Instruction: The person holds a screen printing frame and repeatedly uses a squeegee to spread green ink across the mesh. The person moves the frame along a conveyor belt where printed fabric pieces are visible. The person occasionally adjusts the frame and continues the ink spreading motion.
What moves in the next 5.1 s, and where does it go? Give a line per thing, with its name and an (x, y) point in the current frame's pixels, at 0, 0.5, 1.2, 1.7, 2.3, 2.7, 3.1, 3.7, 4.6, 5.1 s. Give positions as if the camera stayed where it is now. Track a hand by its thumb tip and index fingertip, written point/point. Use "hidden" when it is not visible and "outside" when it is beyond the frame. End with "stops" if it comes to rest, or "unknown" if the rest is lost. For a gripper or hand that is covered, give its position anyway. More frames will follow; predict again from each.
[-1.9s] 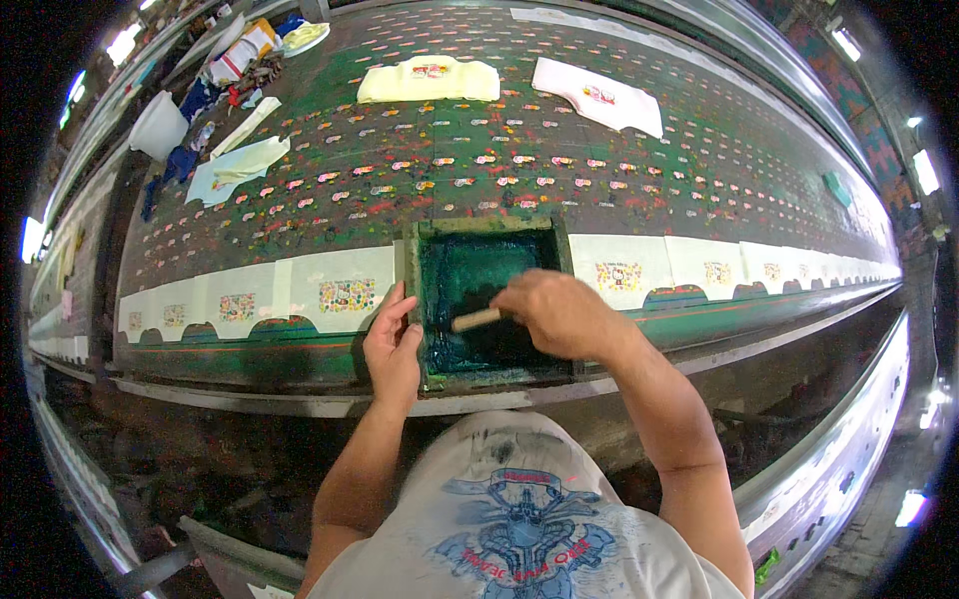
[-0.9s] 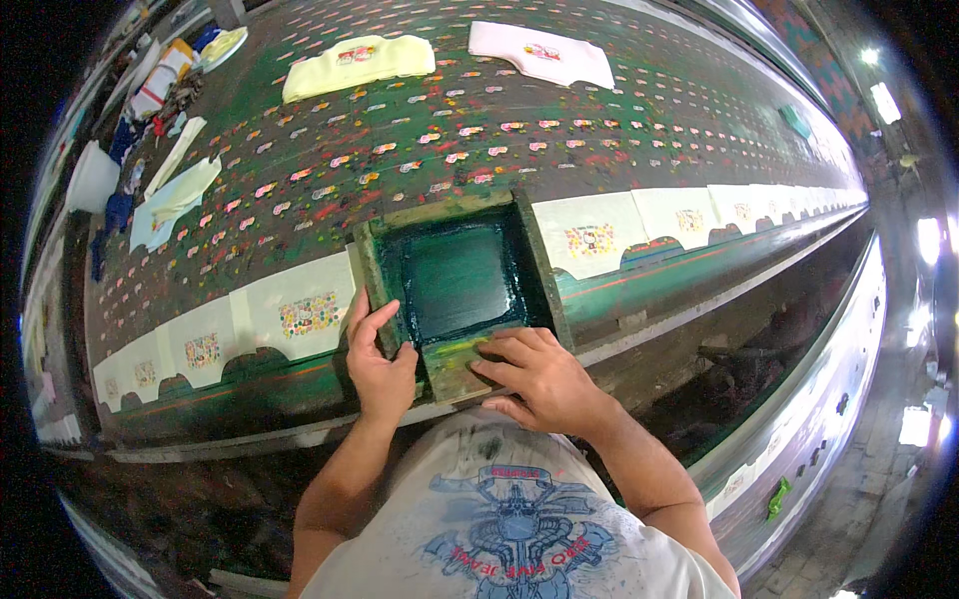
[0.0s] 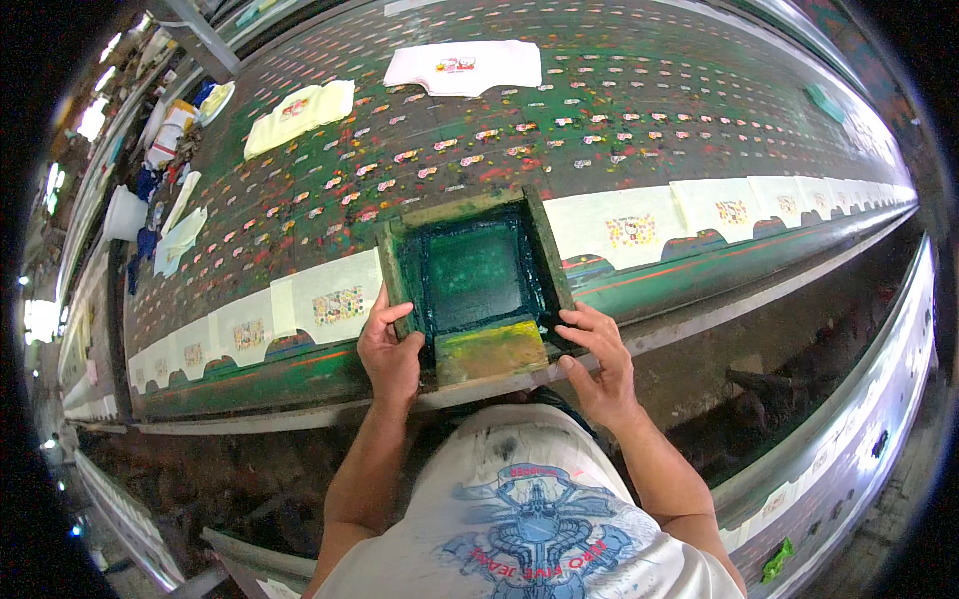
wooden screen printing frame: (475, 285) (479, 286) (483, 288) (482, 286) (497, 273) (612, 248) (633, 243) stops
wooden squeegee: (489, 353) (488, 353) (467, 239) (475, 339) (512, 351) (626, 313) (641, 309) (653, 307) (642, 246) (655, 307)
left hand: (415, 335)/(409, 308) (421, 339)/(412, 314) (423, 327)/(414, 298) (425, 329)/(414, 299) (434, 330)/(432, 299) (549, 294)/(553, 266) (567, 293)/(565, 263) (575, 290)/(576, 270) (589, 288)/(581, 255) (579, 294)/(579, 257)
right hand: (561, 360)/(559, 330) (508, 380)/(496, 356) (500, 241)/(470, 228) (507, 358)/(477, 330) (589, 341)/(591, 311) (682, 315)/(687, 287) (704, 310)/(705, 284) (668, 324)/(657, 308) (669, 258)/(640, 237) (675, 329)/(665, 300)

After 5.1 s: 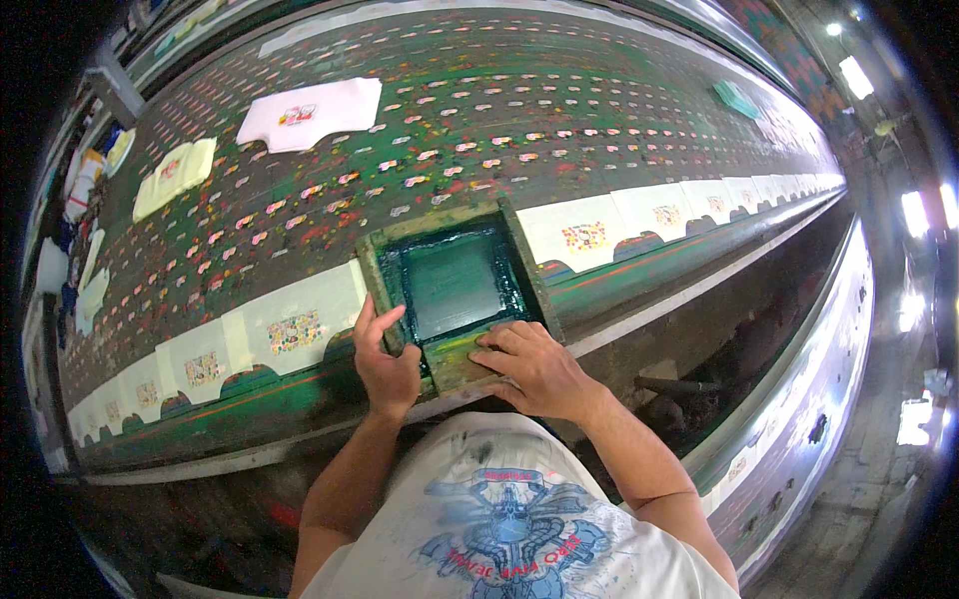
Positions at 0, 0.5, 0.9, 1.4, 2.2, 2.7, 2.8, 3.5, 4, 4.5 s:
wooden screen printing frame: (456, 294) (533, 265) (589, 250) (568, 248) (584, 256) (585, 254) (587, 255) (647, 227) (669, 223) (649, 228)
wooden squeegee: (472, 359) (554, 327) (602, 304) (627, 298) (583, 216) (611, 301) (610, 303) (662, 279) (680, 271) (692, 267)
left hand: (404, 346)/(398, 310) (476, 314)/(481, 287) (530, 294)/(532, 268) (527, 296)/(526, 273) (533, 289)/(529, 270) (544, 293)/(535, 264) (547, 294)/(539, 263) (605, 270)/(613, 246) (626, 265)/(630, 243) (627, 268)/(629, 248)
right hand: (499, 379)/(481, 352) (610, 318)/(609, 296) (656, 299)/(653, 279) (646, 311)/(645, 291) (603, 223)/(580, 210) (628, 307)/(608, 292) (628, 318)/(611, 299) (695, 273)/(692, 253) (718, 267)/(716, 251) (701, 285)/(694, 270)

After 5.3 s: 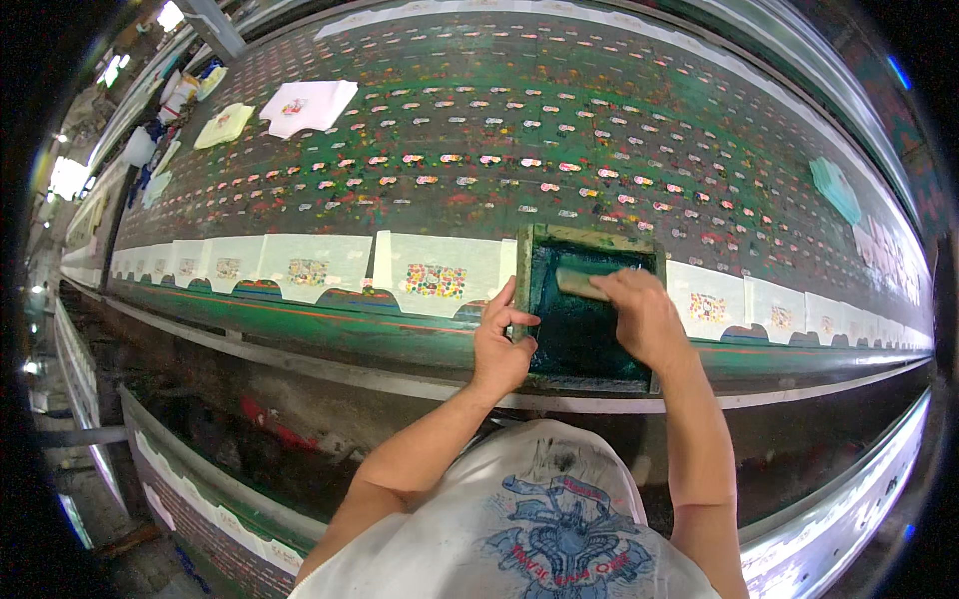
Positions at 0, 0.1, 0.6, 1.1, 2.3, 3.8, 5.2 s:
wooden screen printing frame: (589, 310) (589, 309) (586, 304) (681, 309) (698, 316) (713, 315) (763, 322)
wooden squeegee: (595, 288) (588, 323) (577, 370) (674, 370) (712, 340) (707, 375) (780, 369)
left hand: (529, 341)/(534, 326) (531, 340)/(538, 324) (519, 332)/(531, 312) (623, 335)/(632, 317) (648, 338)/(655, 322) (654, 341)/(668, 323) (730, 348)/(740, 332)
right hand: (622, 300)/(598, 279) (617, 339)/(592, 317) (605, 389)/(610, 363) (716, 384)/(725, 364) (729, 345)/(717, 334) (737, 385)/(747, 360) (786, 380)/(781, 367)

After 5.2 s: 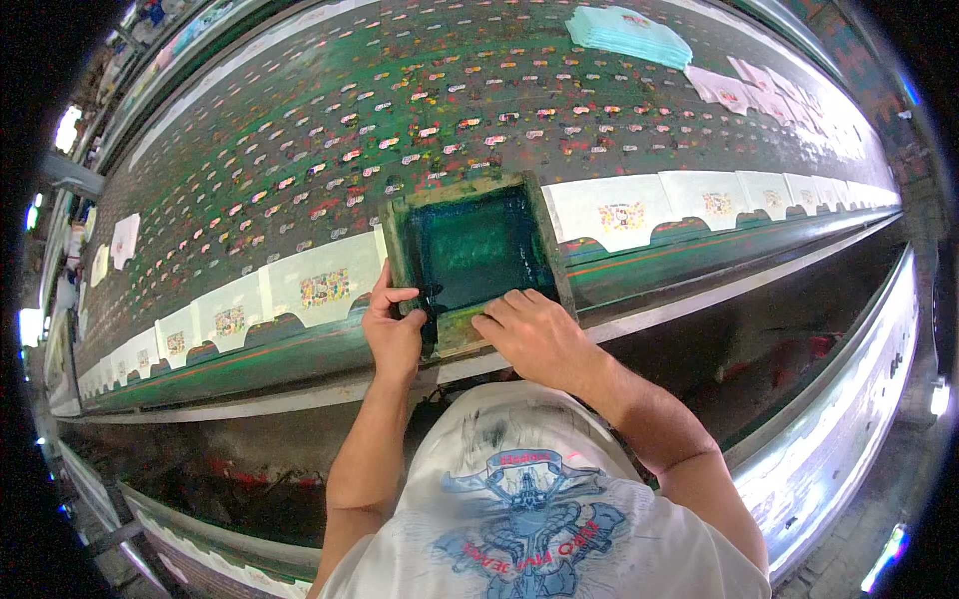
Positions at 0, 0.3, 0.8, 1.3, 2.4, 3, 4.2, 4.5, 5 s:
wooden screen printing frame: (474, 264) (479, 266) (478, 269) (481, 265) (624, 229) (605, 234) (624, 235) (623, 235) (669, 218)
wooden squeegee: (482, 326) (477, 268) (476, 252) (488, 330) (636, 289) (656, 284) (638, 273) (645, 292) (683, 278)
left hand: (421, 315)/(414, 294) (422, 307)/(418, 289) (421, 305)/(416, 282) (428, 313)/(421, 278) (562, 277)/(563, 253) (560, 282)/(559, 256) (573, 271)/(568, 240) (575, 278)/(576, 245) (620, 261)/(625, 237)
right hand: (508, 339)/(487, 322) (507, 270)/(484, 263) (502, 256)/(473, 247) (504, 351)/(483, 325) (695, 287)/(695, 262) (668, 305)/(661, 284) (659, 283)/(635, 265) (659, 311)/(646, 290) (725, 272)/(722, 254)

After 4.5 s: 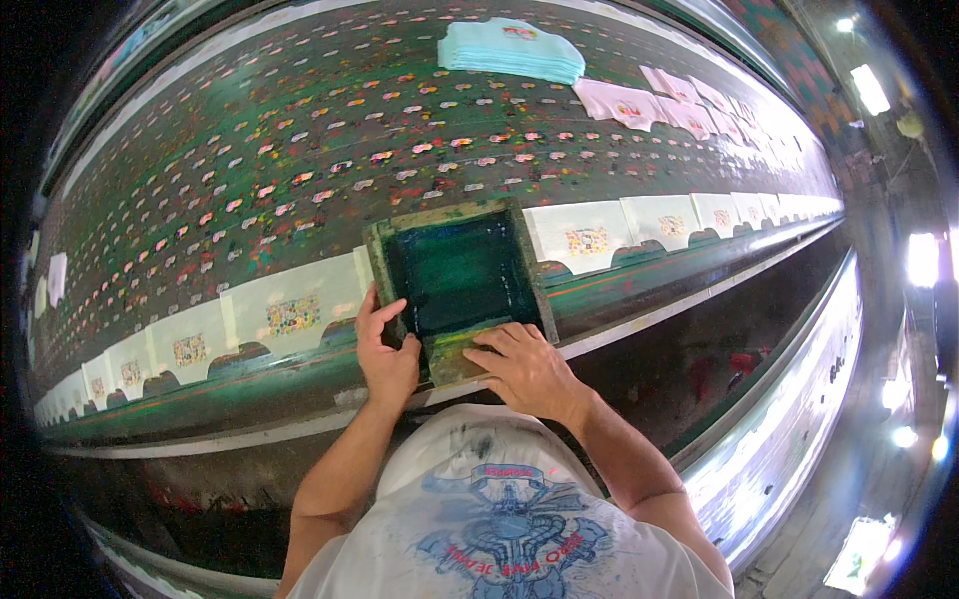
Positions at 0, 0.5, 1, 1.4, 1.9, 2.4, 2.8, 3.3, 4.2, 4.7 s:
wooden screen printing frame: (460, 288) (514, 266) (584, 250) (589, 251) (566, 253) (577, 256) (581, 258) (584, 257) (668, 235) (659, 237)
wooden squeegee: (474, 355) (530, 332) (595, 308) (598, 310) (615, 306) (588, 250) (584, 238) (605, 308) (678, 280) (694, 275)
left hand: (407, 337)/(403, 304) (455, 317)/(457, 292) (525, 296)/(524, 273) (527, 299)/(529, 277) (526, 301)/(525, 279) (524, 284)/(522, 266) (531, 285)/(526, 260) (540, 294)/(539, 261) (628, 268)/(632, 250) (634, 270)/(636, 251)
right hand: (491, 375)/(473, 353) (589, 321)/(587, 300) (651, 304)/(648, 285) (655, 303)/(652, 285) (625, 325)/(616, 306) (605, 252)/(594, 247) (604, 249)/(582, 235) (619, 322)/(601, 304) (712, 276)/(711, 259) (703, 294)/(699, 278)

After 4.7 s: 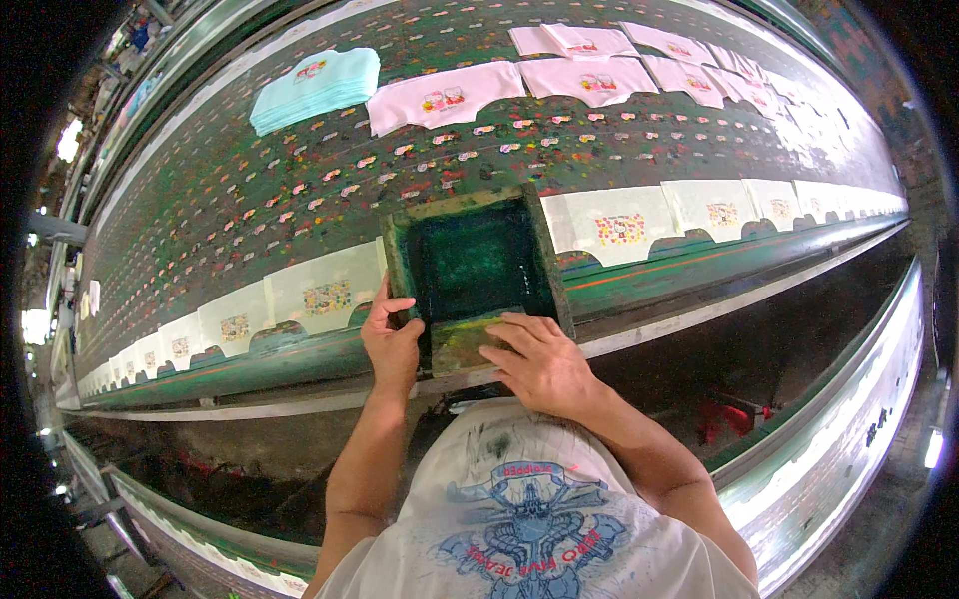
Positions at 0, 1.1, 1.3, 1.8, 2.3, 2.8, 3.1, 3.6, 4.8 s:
wooden screen printing frame: (475, 276) (477, 281) (478, 275) (505, 264) (617, 243) (622, 245) (612, 251) (613, 246) (624, 252)
wooden squeegee: (479, 343) (477, 302) (483, 337) (521, 339) (632, 308) (635, 309) (648, 308) (646, 294) (620, 221)
left hand: (419, 325)/(411, 303) (433, 325)/(428, 313) (429, 323)/(427, 311) (447, 311)/(446, 300) (558, 289)/(556, 275) (560, 291)/(558, 281) (567, 292)/(563, 282) (568, 293)/(563, 281) (567, 273)/(567, 265)
right hand: (503, 371)/(488, 348) (506, 312)/(477, 295) (510, 350)/(481, 330) (592, 326)/(595, 301) (692, 305)/(691, 283) (700, 306)/(699, 284) (670, 328)/(663, 309) (661, 315)/(644, 294) (643, 226)/(618, 216)

